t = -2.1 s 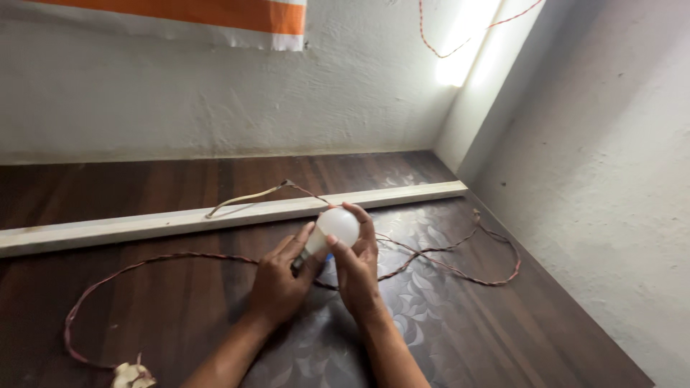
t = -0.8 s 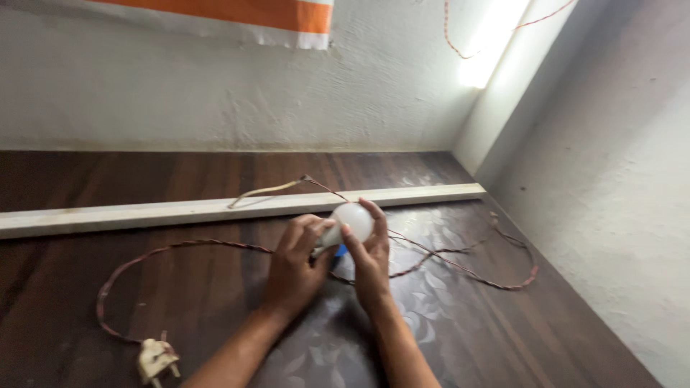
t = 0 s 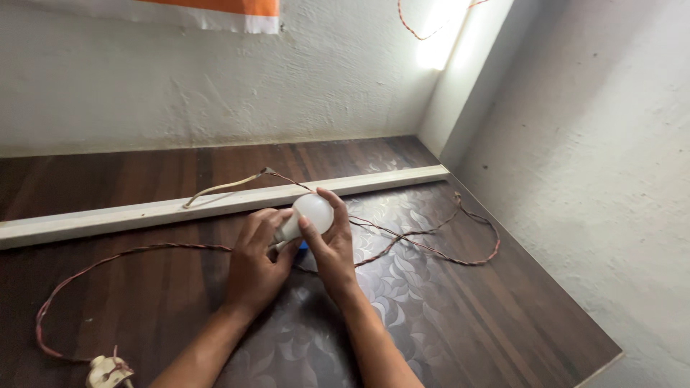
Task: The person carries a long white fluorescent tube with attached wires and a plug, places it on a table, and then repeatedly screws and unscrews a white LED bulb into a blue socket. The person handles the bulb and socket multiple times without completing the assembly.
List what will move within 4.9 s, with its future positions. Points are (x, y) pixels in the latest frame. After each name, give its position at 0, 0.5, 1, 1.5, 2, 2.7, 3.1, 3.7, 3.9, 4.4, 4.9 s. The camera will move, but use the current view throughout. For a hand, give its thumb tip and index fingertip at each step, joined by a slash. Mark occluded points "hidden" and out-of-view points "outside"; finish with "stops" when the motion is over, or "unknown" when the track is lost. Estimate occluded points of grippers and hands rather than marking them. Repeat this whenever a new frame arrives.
white LED bulb: (307, 217) (306, 216) (289, 213) (268, 198) (278, 211) (279, 217) (278, 221) (268, 211) stops
small blue bulb: (303, 246) (303, 246) (303, 238) (305, 224) (311, 221) (317, 224) (315, 222) (303, 217) stops
left hand: (301, 239)/(290, 210) (302, 234)/(287, 202) (289, 229)/(271, 203) (273, 217)/(258, 202) (283, 233)/(263, 216) (278, 228)/(258, 210) (275, 233)/(259, 212) (295, 238)/(284, 221) (293, 231)/(283, 219) (293, 235)/(286, 220) (300, 235)/(289, 212)
right hand: (303, 220)/(319, 190) (302, 224)/(320, 190) (298, 245)/(315, 195) (301, 221)/(303, 203) (297, 224)/(307, 207) (328, 210)/(316, 200) (317, 213)/(311, 203) (303, 221)/(308, 201) stops

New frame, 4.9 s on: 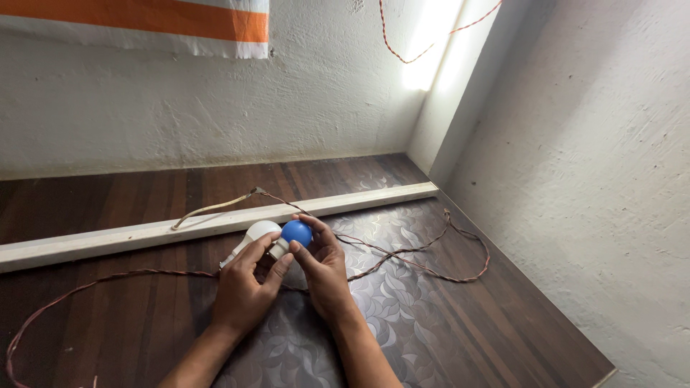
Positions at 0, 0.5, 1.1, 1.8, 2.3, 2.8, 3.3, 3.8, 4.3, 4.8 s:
small blue bulb: (293, 236) (288, 235) (284, 237) (286, 241) (286, 243) (286, 244) (288, 243) (299, 246) (306, 249) (300, 249)
left hand: (290, 256)/(279, 234) (284, 249)/(273, 226) (281, 248)/(271, 221) (284, 256)/(274, 227) (284, 258)/(276, 229) (287, 261)/(275, 229) (292, 258)/(278, 233) (288, 267)/(286, 245) (304, 274)/(304, 253) (288, 266)/(283, 245)
right hand: (293, 244)/(299, 217) (288, 246)/(295, 217) (285, 247)/(291, 220) (282, 247)/(291, 220) (282, 247)/(289, 223) (283, 247)/(289, 226) (285, 246)/(290, 223) (298, 242)/(296, 225) (326, 227)/(305, 230) (291, 241)/(297, 229)

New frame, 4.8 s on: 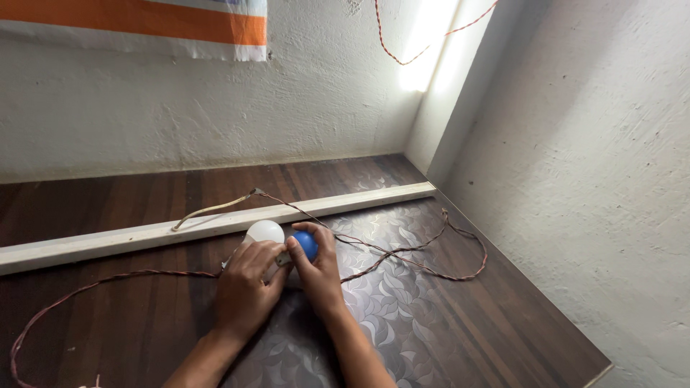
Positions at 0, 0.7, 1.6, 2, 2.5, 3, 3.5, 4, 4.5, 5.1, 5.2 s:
white LED bulb: (261, 236) (262, 229) (281, 230) (279, 228) (282, 230) (282, 230) (284, 235) (288, 247) (283, 245) (265, 251) (256, 242)
small blue bulb: (300, 248) (294, 255) (285, 262) stops
left hand: (288, 265)/(283, 244) (251, 238)/(245, 234) (280, 257)/(261, 216) (284, 253)/(258, 212) (289, 256)/(265, 216) (288, 256)/(263, 216) (262, 244)/(271, 227) (289, 258)/(277, 236) (269, 244)/(253, 230) (245, 236)/(236, 226) (231, 233)/(220, 231)
right hand: (290, 241)/(296, 229) (281, 253)/(294, 237) (301, 235)/(306, 213) (287, 242)/(306, 214) (292, 240)/(309, 215) (292, 243)/(308, 215) (286, 245)/(301, 207) (316, 230)/(304, 223) (300, 236)/(294, 222) (293, 236)/(278, 228) (290, 239)/(288, 223)

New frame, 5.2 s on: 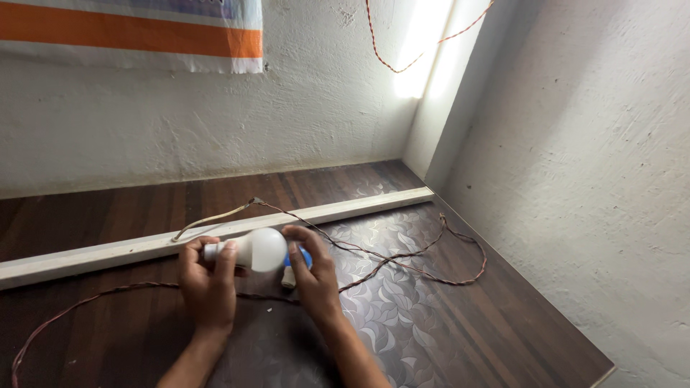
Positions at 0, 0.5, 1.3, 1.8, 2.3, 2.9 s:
white LED bulb: (254, 251) (271, 244) (265, 174) (268, 188) stops
small blue bulb: (296, 262) (295, 258) (301, 179) (294, 182) (295, 184) (297, 189)
left hand: (230, 243)/(219, 241) (271, 260)/(254, 263) (261, 196)/(244, 163) (265, 198)/(256, 182) (269, 197)/(256, 182) (275, 222)/(268, 204)
right hand: (289, 248)/(286, 231) (278, 274)/(300, 223) (299, 200)/(306, 172) (288, 195)/(300, 180) (286, 191)/(301, 175) (306, 189)/(309, 176)

